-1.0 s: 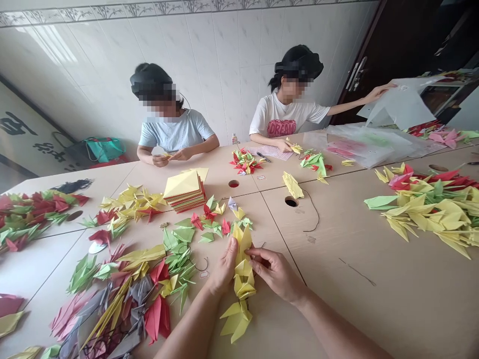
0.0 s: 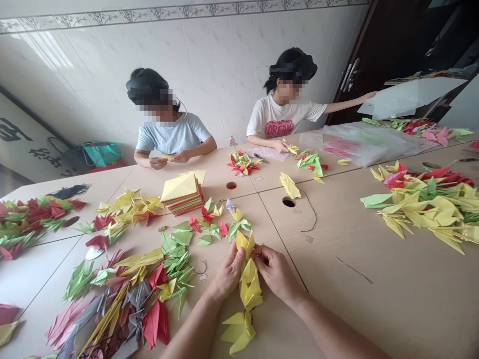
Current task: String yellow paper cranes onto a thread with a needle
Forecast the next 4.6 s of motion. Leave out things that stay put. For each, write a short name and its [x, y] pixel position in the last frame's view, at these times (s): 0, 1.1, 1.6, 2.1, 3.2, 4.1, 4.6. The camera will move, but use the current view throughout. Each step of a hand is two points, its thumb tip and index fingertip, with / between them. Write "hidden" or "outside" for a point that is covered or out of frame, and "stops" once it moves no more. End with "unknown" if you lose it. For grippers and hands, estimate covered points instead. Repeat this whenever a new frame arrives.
string of yellow paper cranes: [247, 287] [237, 288] [237, 285] [232, 268] [246, 274] [260, 248] [264, 243]
left hand: [243, 246]/[247, 234] [238, 241]/[252, 251] [240, 243]/[250, 247] [226, 233]/[235, 234] [238, 244]/[248, 241] [246, 253]/[252, 241] [249, 259]/[252, 246]
right hand: [248, 259]/[251, 264] [258, 244]/[261, 252] [260, 239]/[259, 242] [246, 269]/[246, 262] [246, 265]/[246, 251] [269, 233]/[268, 232] [270, 230]/[270, 230]

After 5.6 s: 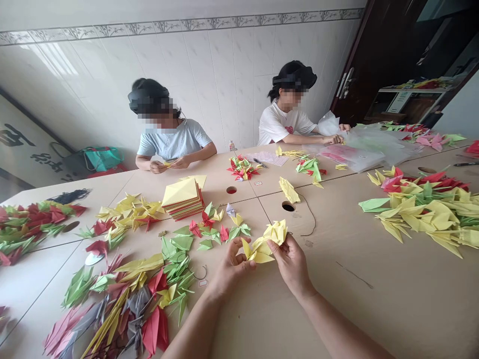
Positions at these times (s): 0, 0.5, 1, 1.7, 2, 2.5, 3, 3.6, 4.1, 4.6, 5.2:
string of yellow paper cranes: [266, 243] [259, 249] [260, 248] [258, 252] [258, 252] [251, 260] [244, 264] [239, 262] [235, 267] stops
left hand: [256, 263]/[249, 243] [244, 248]/[249, 249] [245, 247]/[254, 249] [247, 250]/[261, 263] [247, 251]/[254, 260] [262, 269]/[257, 259] [248, 250]/[253, 254] [241, 247]/[246, 252] [237, 249]/[245, 256] [237, 252]/[245, 253] [241, 253]/[246, 257]
right hand: [269, 240]/[271, 239] [261, 252]/[261, 250] [265, 242]/[264, 241] [257, 251]/[257, 247] [256, 251]/[258, 250] [249, 264]/[249, 259] [264, 241]/[256, 253] [273, 234]/[273, 242] [258, 252]/[251, 270] [285, 234]/[288, 250] [314, 215]/[307, 227]

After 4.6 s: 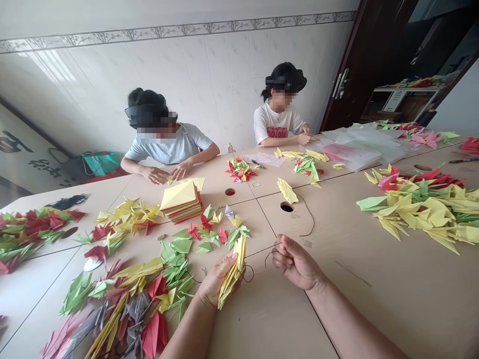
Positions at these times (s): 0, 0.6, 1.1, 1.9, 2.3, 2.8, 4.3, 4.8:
string of yellow paper cranes: [234, 270] [236, 272] [240, 271] [244, 266] [260, 285] [265, 287] [262, 295] [263, 292]
left hand: [237, 254]/[244, 255] [240, 255]/[245, 259] [243, 256]/[248, 260] [252, 258]/[254, 252] [267, 273]/[265, 264] [265, 274]/[262, 261] [259, 302]/[256, 283] [258, 301]/[254, 284]
right hand: [283, 235]/[287, 251] [312, 215]/[306, 228] [255, 258]/[251, 266] [261, 242]/[259, 236] [267, 259]/[264, 249] unknown

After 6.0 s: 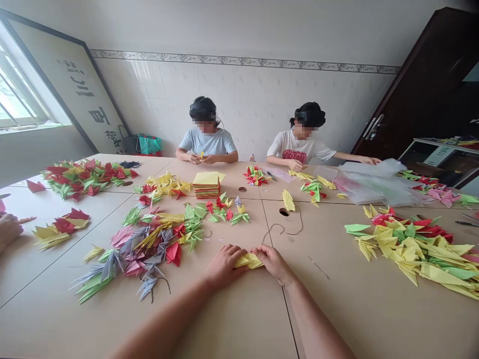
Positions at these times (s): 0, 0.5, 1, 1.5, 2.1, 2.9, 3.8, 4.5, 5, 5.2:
string of yellow paper cranes: [249, 260] [247, 261] [239, 259] [241, 258] [239, 263] [238, 261] [246, 262] stops
left hand: [248, 265]/[249, 255] [249, 268]/[250, 255] [237, 260]/[238, 246] [235, 263]/[236, 252] [236, 262]/[237, 252] [231, 261]/[232, 252] [237, 277]/[246, 263] [235, 277]/[251, 264] [240, 272]/[244, 258] [242, 271]/[245, 261]
right hand: [249, 254]/[248, 250] [242, 260]/[241, 254] [241, 259]/[240, 256] [241, 260]/[240, 256] [238, 264]/[237, 255] [239, 263]/[237, 257] [238, 263]/[237, 258] [240, 263]/[238, 253] stops

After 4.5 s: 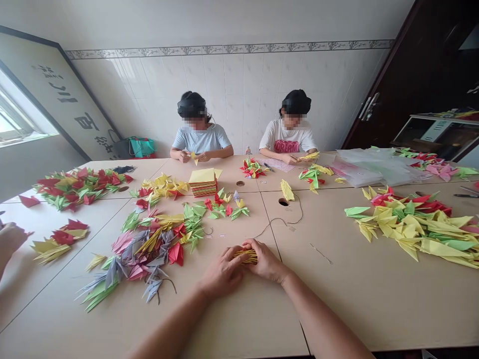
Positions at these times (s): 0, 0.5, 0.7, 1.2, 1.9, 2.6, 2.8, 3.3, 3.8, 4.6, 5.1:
string of yellow paper cranes: [246, 256] [247, 256] [246, 257] [248, 254] [248, 255] [275, 189] [275, 188] [275, 185] [267, 185] [272, 187] [272, 187]
left hand: [238, 272]/[253, 257] [243, 266]/[246, 252] [245, 265]/[247, 254] [248, 255]/[248, 248] [244, 235]/[246, 238] [235, 226]/[237, 224] [237, 227]/[237, 225] [240, 230]/[240, 227] [235, 228]/[237, 228] [246, 240]/[248, 246] unknown
right hand: [242, 257]/[240, 247] [242, 257]/[240, 249] [242, 257]/[239, 248] [243, 256]/[241, 247] [244, 254]/[243, 252] [270, 187]/[273, 186] [270, 187]/[275, 185] [270, 188]/[274, 185] [256, 189]/[258, 182] [252, 211]/[258, 204] [203, 250]/[194, 249]

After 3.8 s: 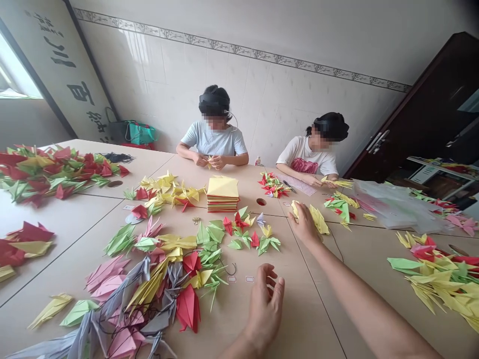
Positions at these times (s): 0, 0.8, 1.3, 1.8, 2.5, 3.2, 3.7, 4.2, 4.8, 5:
small bunch of green paper cranes: [214, 276] [214, 276] [219, 285] [312, 329] [322, 343] outside [320, 349] [323, 331] [322, 326] [332, 333]
string of green paper cranes: [211, 257] [211, 257] [211, 257] [211, 257] [211, 257] [211, 257] [219, 255] outside outside outside
left hand: [280, 276]/[278, 273] [297, 298]/[299, 308] unknown
right hand: [288, 213]/[290, 205] [289, 246]/[292, 235] [229, 301]/[215, 297] [315, 345]/[316, 349] [343, 352]/[335, 356] outside outside/[323, 358] [325, 338]/[320, 326] [339, 344]/[330, 304] [353, 350]/[343, 315]

